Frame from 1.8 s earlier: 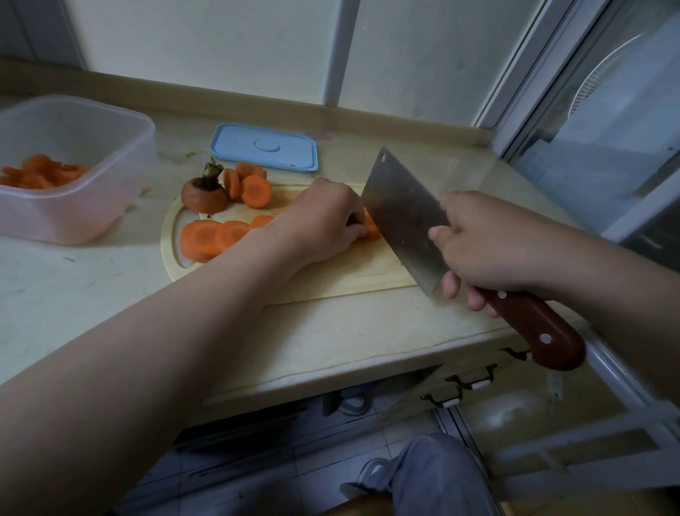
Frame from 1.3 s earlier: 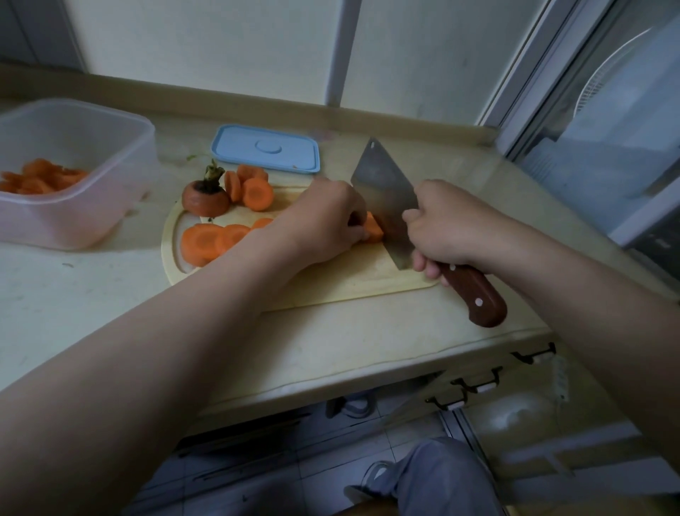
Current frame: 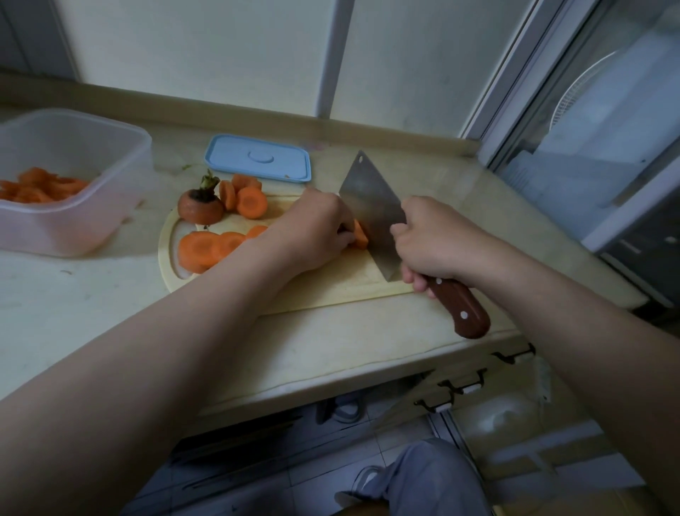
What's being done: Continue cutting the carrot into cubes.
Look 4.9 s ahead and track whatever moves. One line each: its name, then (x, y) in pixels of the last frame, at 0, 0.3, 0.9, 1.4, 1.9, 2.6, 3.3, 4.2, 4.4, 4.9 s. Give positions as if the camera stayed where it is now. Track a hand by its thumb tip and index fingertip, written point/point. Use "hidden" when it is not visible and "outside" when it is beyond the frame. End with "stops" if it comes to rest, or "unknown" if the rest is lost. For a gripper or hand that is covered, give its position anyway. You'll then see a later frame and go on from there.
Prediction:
cleaver with wooden handle: (380, 221) (391, 219) (390, 233) (366, 226) (400, 208) (438, 206) (448, 205) stops
left hand: (354, 232)/(354, 232) (349, 229)/(352, 232) (347, 230)/(345, 235) (350, 231)/(351, 229) (346, 230)/(344, 233) (385, 252)/(376, 198) (375, 228)/(375, 235) (380, 248)/(382, 218) (388, 251)/(378, 240) (373, 224)/(360, 225)
right hand: (395, 227)/(397, 236) (406, 222)/(409, 226) (406, 244)/(412, 258) (391, 241)/(386, 247) (421, 215)/(413, 220) (444, 220)/(437, 228) (452, 220)/(442, 222) stops

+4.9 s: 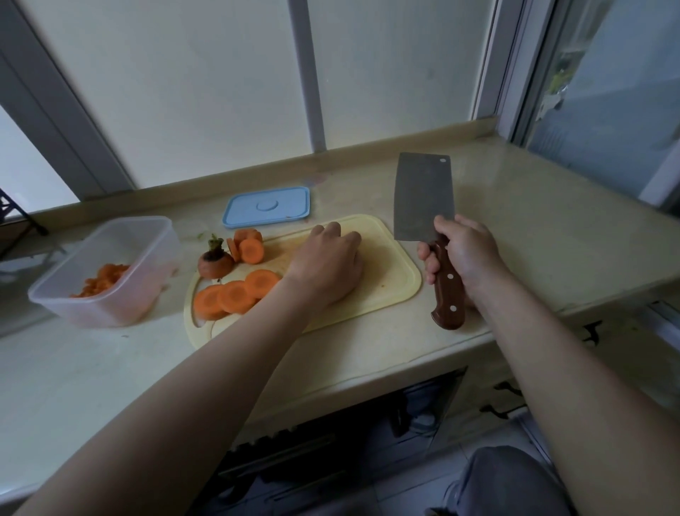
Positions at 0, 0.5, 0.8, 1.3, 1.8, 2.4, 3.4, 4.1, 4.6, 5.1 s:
cleaver with wooden handle: (425, 207) (426, 207) (425, 207) (425, 208) (424, 208) (424, 208) (423, 207) (397, 220) (345, 254) (354, 249)
bunch of cut carrot pieces: (345, 257) (339, 257) (351, 261) hidden hidden hidden (329, 257) stops
left hand: (357, 244)/(350, 246) (361, 268)/(358, 224) (366, 269)/(366, 256) (358, 254)/(355, 252) (351, 245)/(349, 247) (355, 253)/(349, 253) (333, 273)/(340, 235) (328, 272)/(331, 232) (323, 267)/(330, 251) (324, 267)/(328, 242)
right hand: (435, 220)/(424, 224) (436, 219)/(425, 225) (434, 220)/(425, 224) (434, 220)/(423, 225) (434, 219)/(422, 223) (435, 219)/(423, 224) (434, 218)/(424, 225) (412, 234)/(407, 235) (371, 262)/(361, 266) (375, 254)/(369, 255)

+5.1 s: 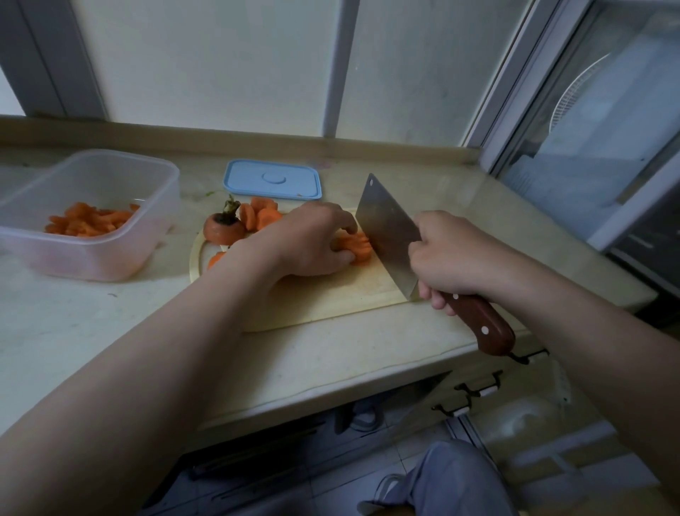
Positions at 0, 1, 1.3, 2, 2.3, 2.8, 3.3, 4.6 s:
cleaver with wooden handle: (396, 239) (404, 232) (394, 234) (378, 244) (374, 234) (385, 233) (377, 236) (368, 228)
left hand: (353, 253)/(355, 229) (358, 250)/(361, 232) (357, 247)/(359, 235) (357, 246)/(359, 238) (358, 249)/(359, 239) (345, 245)/(353, 243) (344, 246)/(353, 245) (333, 233)/(340, 238)
right hand: (420, 248)/(409, 249) (424, 238)/(414, 239) (420, 239)/(410, 242) (403, 257)/(396, 263) (399, 248)/(391, 256) (412, 243)/(409, 256) (405, 247)/(397, 249) (393, 249)/(386, 255)

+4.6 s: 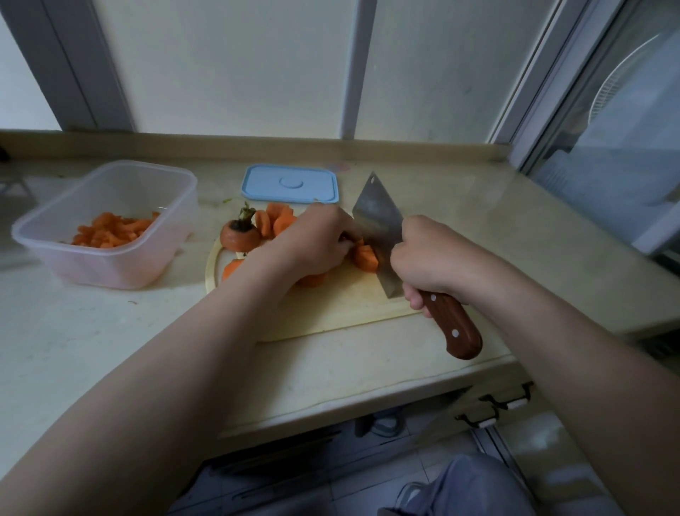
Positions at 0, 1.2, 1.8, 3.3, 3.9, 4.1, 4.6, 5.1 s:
cleaver with wooden handle: (384, 234) (382, 241) (374, 241) (412, 228) (454, 254) (436, 266) (425, 246) (215, 186)
bunch of cut carrot pieces: (364, 255) (365, 258) (365, 257) (368, 258) (379, 243) hidden hidden hidden
left hand: (348, 239)/(356, 244) (355, 252)/(360, 249) (354, 250)/(356, 250) (368, 234)/(366, 229) (404, 240)/(380, 220) (407, 235)/(385, 238) (399, 202)/(395, 222) (196, 137)/(199, 166)
right hand: (410, 257)/(403, 263) (415, 262)/(412, 279) (403, 267)/(393, 276) (440, 241)/(422, 239) (482, 267)/(463, 268) (462, 278)/(447, 282) (436, 259)/(423, 258) (239, 206)/(223, 206)

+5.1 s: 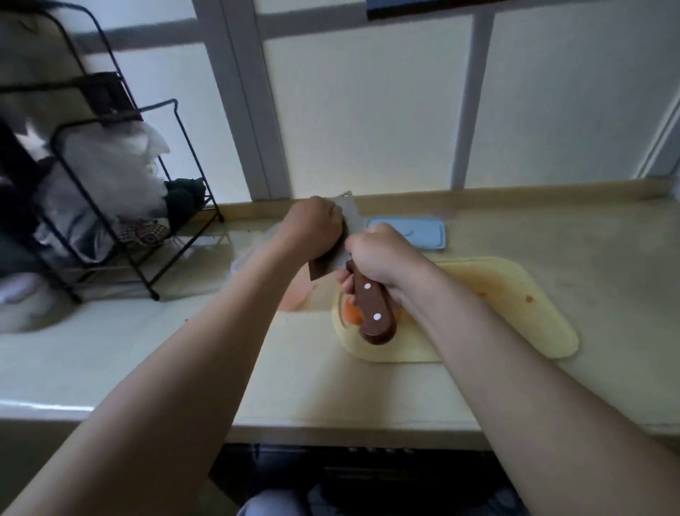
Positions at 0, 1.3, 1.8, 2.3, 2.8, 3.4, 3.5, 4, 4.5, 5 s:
cleaver with wooden handle: (342, 240) (531, 272) (571, 299) (548, 309) (516, 296) (302, 236) (294, 242) (442, 217) (497, 254) (503, 254)
left hand: (331, 206)/(332, 225) (430, 264)/(441, 259) (462, 297)/(468, 286) (476, 289)/(486, 280) (473, 281)/(489, 279) (269, 232)/(281, 234) (256, 240)/(264, 246) (314, 228)/(334, 222) (399, 277)/(412, 246) (403, 273)/(410, 255)
right hand: (357, 254)/(346, 255) (555, 292)/(542, 295) (599, 313)/(592, 318) (577, 321)/(566, 327) (534, 305)/(527, 307) (324, 252)/(315, 252) (321, 257)/(309, 253) (458, 226)/(451, 234) (511, 264)/(506, 267) (517, 266)/(509, 269)

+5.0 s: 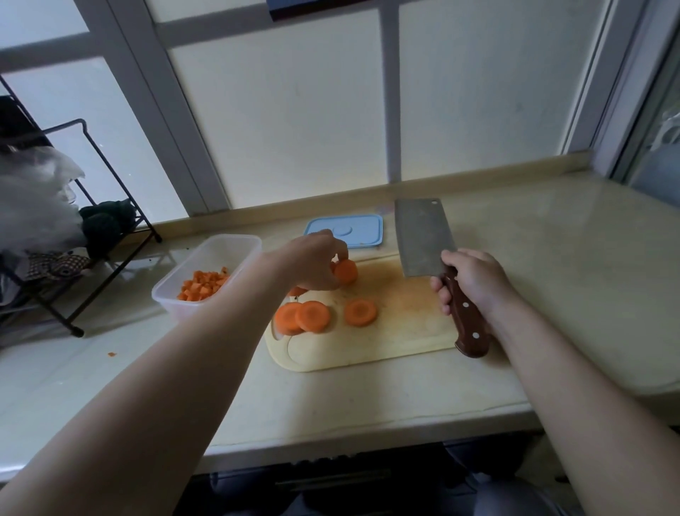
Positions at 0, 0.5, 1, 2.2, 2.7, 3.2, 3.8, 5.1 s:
cleaver with wooden handle: (428, 246) (427, 243) (428, 243) (429, 244) (464, 246) (459, 283) (444, 282) (443, 282)
small stack of carrot slices: (327, 263) (330, 265) (332, 263) (362, 245) (417, 282) (415, 283) (418, 283) (420, 284)
left hand: (338, 275)/(346, 255) (334, 279)/(344, 262) (335, 272)/(341, 253) (375, 260)/(370, 237) (425, 288)/(418, 272) (411, 291)/(418, 266) (420, 286)/(417, 283) (413, 290)/(414, 290)
right hand: (442, 256)/(436, 259) (442, 254)/(434, 263) (442, 253)/(432, 261) (444, 253)/(435, 263) (488, 254)/(478, 260) (478, 276)/(482, 292) (469, 290)/(467, 294) (465, 294)/(433, 227)

